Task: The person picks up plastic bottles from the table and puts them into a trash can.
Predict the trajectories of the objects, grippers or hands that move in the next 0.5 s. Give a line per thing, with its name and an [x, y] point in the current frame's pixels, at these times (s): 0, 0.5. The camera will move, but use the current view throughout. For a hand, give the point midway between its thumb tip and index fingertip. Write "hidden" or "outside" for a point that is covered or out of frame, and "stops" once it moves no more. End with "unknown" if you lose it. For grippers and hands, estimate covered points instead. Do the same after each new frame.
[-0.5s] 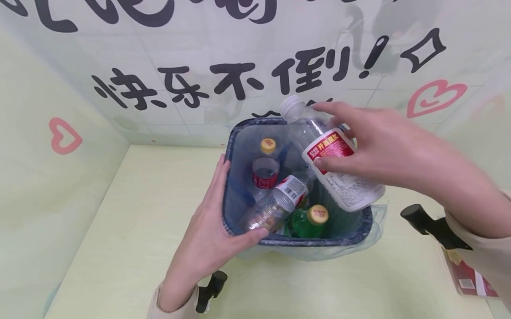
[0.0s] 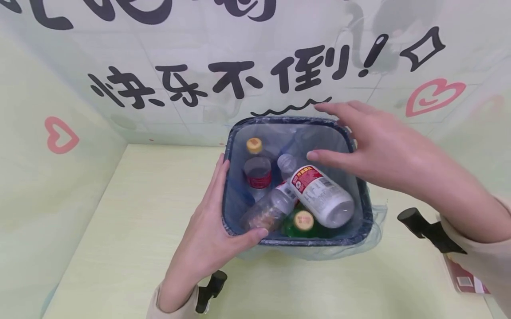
right hand: [303, 132] [327, 135]

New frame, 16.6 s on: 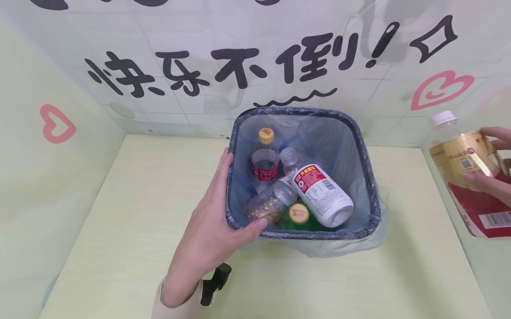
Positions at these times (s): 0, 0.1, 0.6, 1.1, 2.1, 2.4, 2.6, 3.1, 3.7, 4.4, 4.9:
bottle with gold and red label: [471, 177] [471, 177] [464, 174] [456, 172] [434, 161] [425, 160] [414, 159] [396, 157] [367, 158] [282, 176] [258, 170]
right hand: [464, 149] [465, 149] [452, 143] [444, 143] [417, 139] [405, 142] [394, 143] [370, 142] [342, 144] [300, 143] [307, 145]

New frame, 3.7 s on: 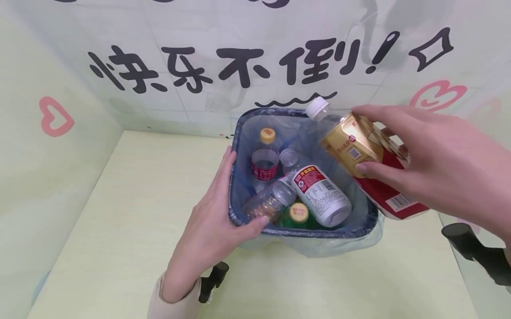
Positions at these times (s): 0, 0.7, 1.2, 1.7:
bottle with gold and red label: [366, 159] [283, 175] [259, 169] [259, 169]
right hand: [344, 144] [305, 140] [312, 143] unknown

